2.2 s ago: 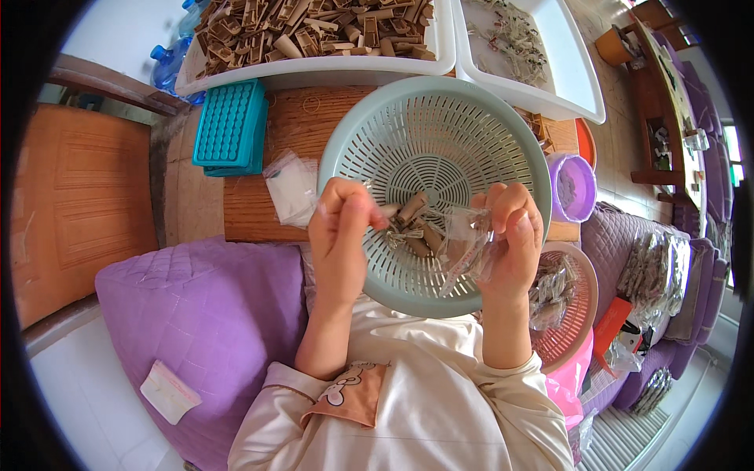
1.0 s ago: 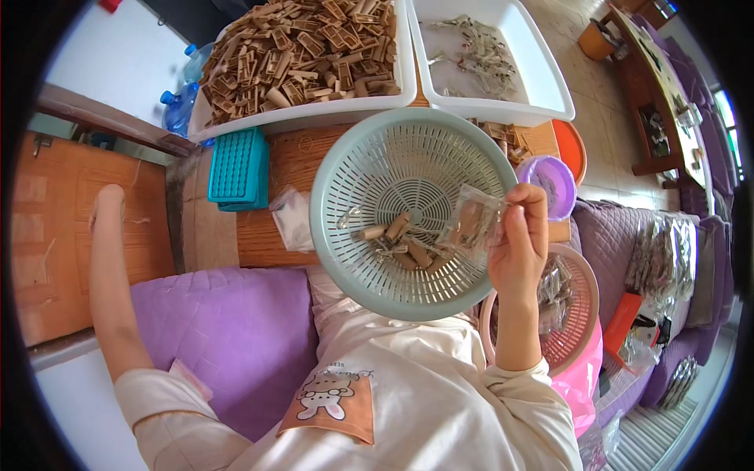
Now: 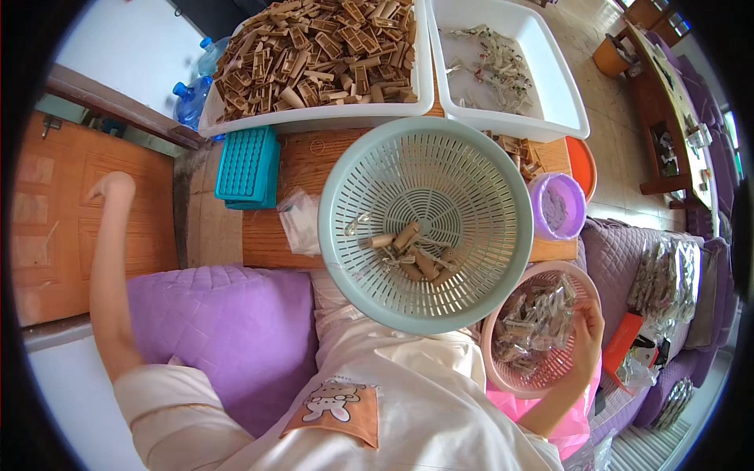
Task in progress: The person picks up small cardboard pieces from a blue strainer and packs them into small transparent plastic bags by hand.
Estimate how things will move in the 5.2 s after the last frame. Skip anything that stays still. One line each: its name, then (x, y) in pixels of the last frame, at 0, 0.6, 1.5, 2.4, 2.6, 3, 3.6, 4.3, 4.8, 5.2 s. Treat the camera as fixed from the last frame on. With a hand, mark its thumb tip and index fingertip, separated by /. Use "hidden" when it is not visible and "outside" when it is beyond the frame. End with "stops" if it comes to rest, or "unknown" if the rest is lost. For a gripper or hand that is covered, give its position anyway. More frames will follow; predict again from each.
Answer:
small brown cardboard piece with string: (381, 241) (381, 241) (381, 241) (381, 241) (381, 241) (403, 222) (433, 196) (435, 218) (404, 234) (430, 213)
left hand: (145, 173)/(147, 154) (328, 269)/(328, 259) (282, 218)/(292, 211) (142, 203)/(140, 193) (149, 130)/(144, 109) (364, 88)/(348, 78) (367, 230)/(388, 219) (351, 269)/(367, 252) (393, 258)/(381, 245) (348, 227)/(332, 225)
right hand: (574, 314)/(576, 309) (578, 323)/(585, 309) (586, 300)/(590, 288) (574, 289)/(577, 275) (526, 259)/(524, 238) (391, 246)/(390, 232) (422, 212)/(424, 187) (411, 229)/(445, 192) (404, 240)/(404, 203) (426, 227)/(421, 203)

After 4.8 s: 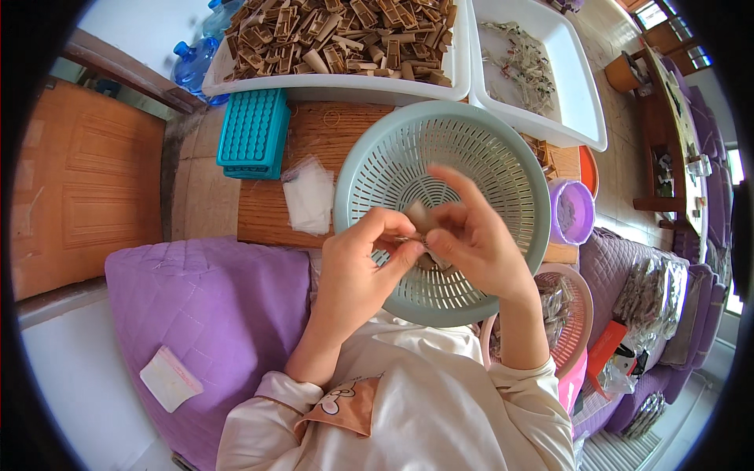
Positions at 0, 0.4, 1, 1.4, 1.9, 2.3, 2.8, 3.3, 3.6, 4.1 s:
small brown cardboard piece with string: (424, 221) (452, 203) (490, 200) (484, 205) (419, 209) (423, 197) (430, 220) (432, 239) (422, 250) (412, 278)
small transparent plastic bag: hidden hidden (312, 195) (309, 195) (322, 199) (395, 235) (392, 240) (407, 242) (415, 257) (415, 269)
left hand: (420, 247)/(408, 233) (370, 209)/(351, 206) (306, 204)/(293, 200) (296, 204)/(289, 200) (339, 231)/(311, 192) (389, 255)/(372, 207) (411, 250)/(397, 210) (424, 262)/(410, 221) (436, 266)/(422, 215) (429, 252)/(415, 200)
right hand: (434, 230)/(434, 190) (453, 217)/(449, 192) (485, 209)/(487, 186) (477, 215)/(478, 189) (424, 220)/(423, 190) (442, 198)/(438, 176) (450, 217)/(445, 204) (457, 232)/(455, 218) (438, 246)/(429, 225) (427, 277)/(432, 250)

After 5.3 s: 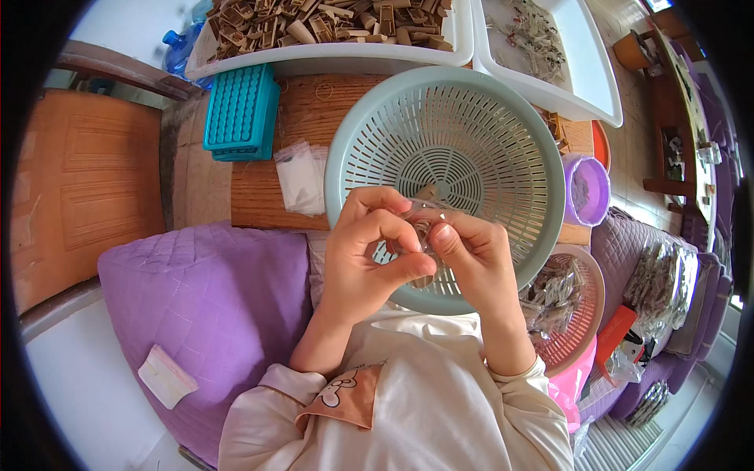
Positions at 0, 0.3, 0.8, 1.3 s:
small brown cardboard piece with string: (421, 261) (423, 267) (436, 256) (439, 288)
small transparent plastic bag: (421, 245) (424, 256) (427, 245) (448, 279)
left hand: (439, 263)/(412, 240) (410, 230)/(413, 208) (328, 175)/(333, 175) (427, 255)/(424, 247)
right hand: (430, 226)/(415, 214) (424, 235)/(416, 210) (446, 259)/(442, 234) (485, 261)/(453, 237)

